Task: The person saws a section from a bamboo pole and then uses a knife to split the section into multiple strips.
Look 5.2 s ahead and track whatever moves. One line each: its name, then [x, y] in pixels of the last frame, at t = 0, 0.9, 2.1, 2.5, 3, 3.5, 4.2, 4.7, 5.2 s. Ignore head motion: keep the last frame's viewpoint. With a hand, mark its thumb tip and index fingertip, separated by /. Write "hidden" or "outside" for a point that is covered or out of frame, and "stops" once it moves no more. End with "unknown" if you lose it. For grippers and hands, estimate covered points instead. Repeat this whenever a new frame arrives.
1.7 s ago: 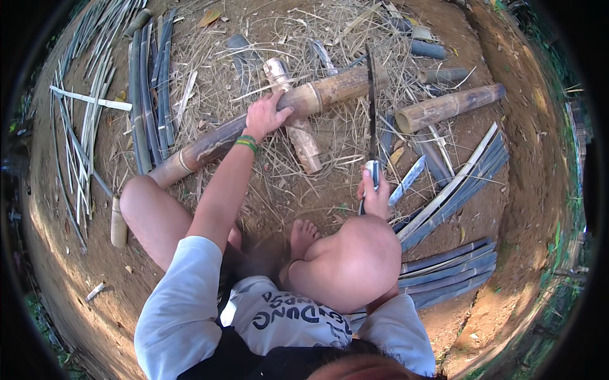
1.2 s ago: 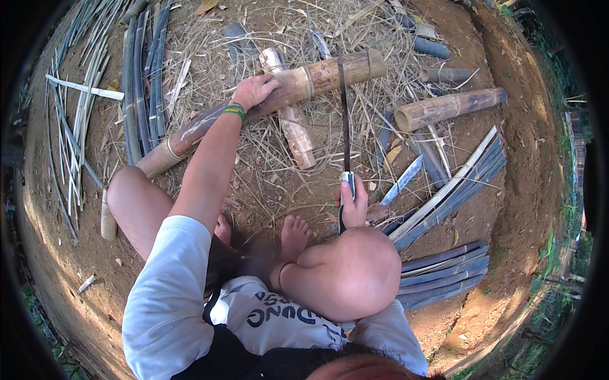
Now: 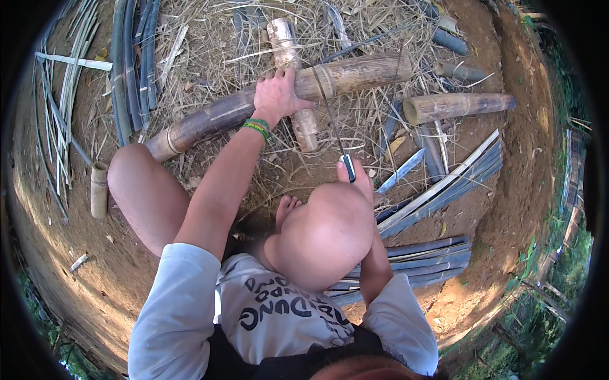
hand saw: [342, 150] [352, 163] [352, 161] [336, 112] [342, 126] [332, 101] [336, 115] [330, 89] [333, 102]
right hand: [340, 164]/[343, 166] [349, 178]/[352, 188] [350, 173]/[352, 185] [334, 125]/[343, 139] [337, 140]/[345, 154] [330, 116]/[339, 132] [331, 129]/[336, 141] [325, 100]/[334, 116] [326, 112]/[334, 128]

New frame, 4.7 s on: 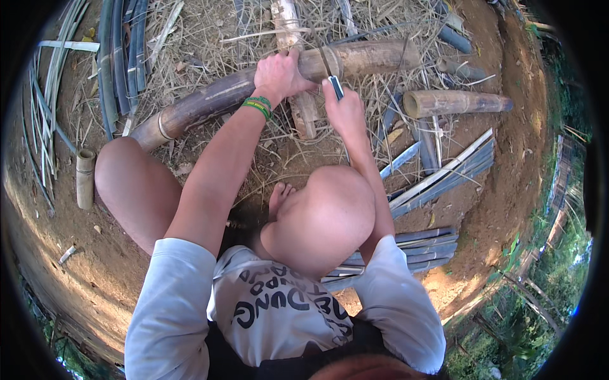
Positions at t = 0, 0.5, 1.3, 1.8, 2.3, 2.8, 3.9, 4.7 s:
hand saw: [332, 77] [334, 91] [330, 82] [344, 131] [325, 71] [337, 99] [336, 110] [326, 76]
left hand: [316, 89]/[293, 57] [313, 88]/[289, 58] [312, 85]/[288, 56] [309, 83]/[284, 55] [302, 80]/[283, 47] [301, 80]/[284, 50] [300, 83]/[284, 53] [302, 77]/[282, 47]
right hand: [327, 89]/[334, 105] [328, 102]/[333, 117] [328, 101]/[332, 114] [336, 132]/[340, 145] [318, 77]/[326, 92] [331, 107]/[337, 123] [332, 114]/[337, 130] [325, 92]/[331, 108]

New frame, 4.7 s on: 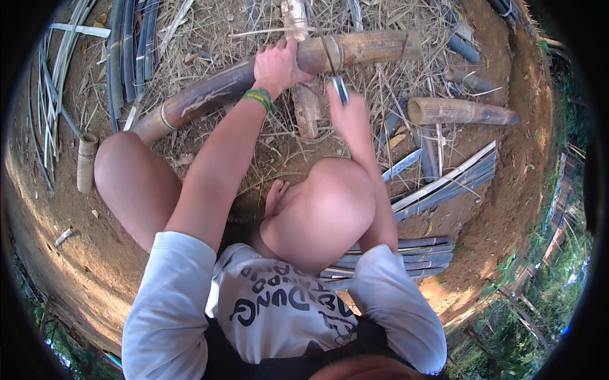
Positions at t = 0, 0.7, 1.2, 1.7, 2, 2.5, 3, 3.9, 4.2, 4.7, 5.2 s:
long thick bamboo pole: [249, 74] [251, 68] [245, 65] [250, 62] [242, 72] [242, 71] [242, 69] stops
hand saw: [336, 77] [339, 67] [334, 57] [357, 129] [352, 132] [337, 113] [332, 109] [332, 87] [331, 73] [333, 76] [336, 116]
left hand: [313, 77]/[295, 45] [314, 71]/[294, 42] [311, 69]/[292, 39] [309, 68]/[296, 30] [301, 82]/[295, 44] [309, 84]/[295, 45] [311, 82]/[294, 46] [312, 80]/[293, 47] [313, 78]/[293, 46] [312, 79]/[293, 48] [319, 65]/[293, 45]
right hand: [334, 93]/[338, 110] [332, 83]/[337, 101] [329, 62]/[332, 82] [351, 146]/[352, 146] [345, 147]/[346, 143] [332, 121]/[332, 124] [325, 118]/[328, 120] [325, 98]/[327, 106] [323, 85]/[325, 95] [325, 85]/[328, 94] [328, 124]/[329, 133]

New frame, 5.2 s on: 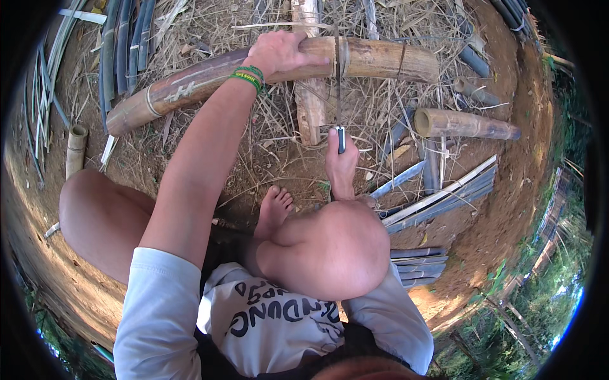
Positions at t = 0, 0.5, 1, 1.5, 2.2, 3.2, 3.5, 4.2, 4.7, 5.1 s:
long thick bamboo pole: [241, 62] [247, 60] [248, 62] [248, 61] [242, 62] [253, 69] [254, 68] [255, 73] stops
hand saw: [340, 122] [337, 128] [339, 116] [337, 97] [336, 90] [343, 88] [343, 114] [344, 117] [342, 124] [342, 112]
left hand: [326, 66]/[298, 42] [326, 59]/[299, 43] [328, 61]/[298, 45] [328, 61]/[299, 46] [324, 75]/[296, 44] [316, 84]/[307, 48] [326, 77]/[305, 45] [327, 71]/[306, 52] stops
right hand: [331, 131]/[331, 139] [329, 137]/[332, 146] [330, 124]/[333, 133] [328, 108]/[329, 118] [327, 93]/[329, 105] [334, 103]/[337, 119] [334, 125]/[337, 138] [338, 125]/[340, 142] [334, 129]/[336, 144] [333, 122]/[336, 138]

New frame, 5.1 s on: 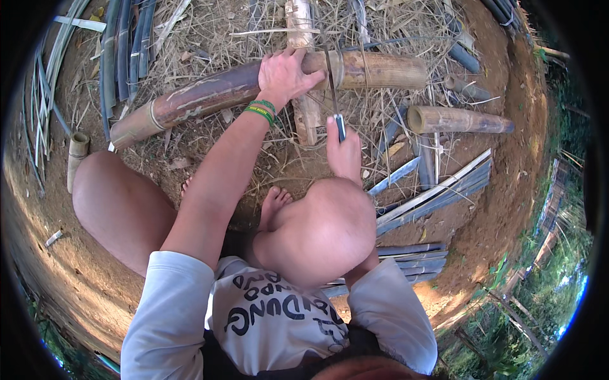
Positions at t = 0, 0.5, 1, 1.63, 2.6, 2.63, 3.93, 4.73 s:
hand saw: [337, 112] [336, 110] [338, 122] [338, 119] [337, 125] [337, 116] [334, 74] [335, 86]
left hand: [321, 75]/[304, 56] [320, 75]/[302, 57] [321, 75]/[303, 54] [314, 91]/[300, 50] [315, 88]/[297, 53] stops
right hand: [329, 122]/[332, 138] [329, 117]/[330, 132] [329, 124]/[332, 139] [331, 126]/[332, 137] [328, 123]/[330, 131] [327, 118]/[329, 127] [327, 87]/[327, 105] [327, 102]/[329, 118]

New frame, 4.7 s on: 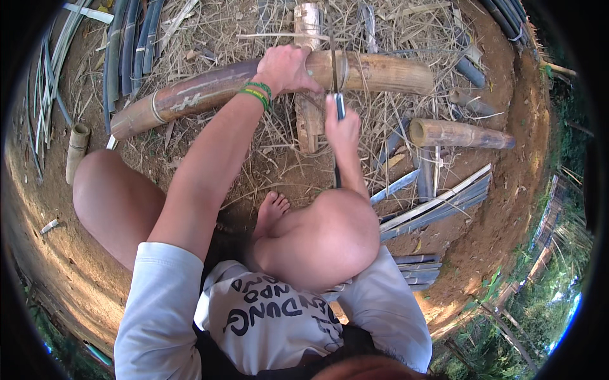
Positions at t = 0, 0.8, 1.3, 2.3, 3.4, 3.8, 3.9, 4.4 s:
long thick bamboo pole: [251, 74] [257, 84] [260, 87] [255, 90] [239, 76] stops
hand saw: [337, 93] [341, 88] [346, 142] [341, 144] [343, 116] [341, 134] [335, 92] [334, 77]
left hand: [319, 91]/[302, 55] [318, 98]/[310, 61] [316, 100]/[310, 63] [316, 105]/[309, 68] [302, 90]/[292, 44] [300, 88]/[291, 46] stops
right hand: [328, 109]/[329, 125] [330, 102]/[333, 122] [336, 150]/[336, 165] [331, 150]/[334, 164] [337, 123]/[338, 136] [335, 138]/[337, 152] [331, 107]/[334, 124] [328, 97]/[331, 115]

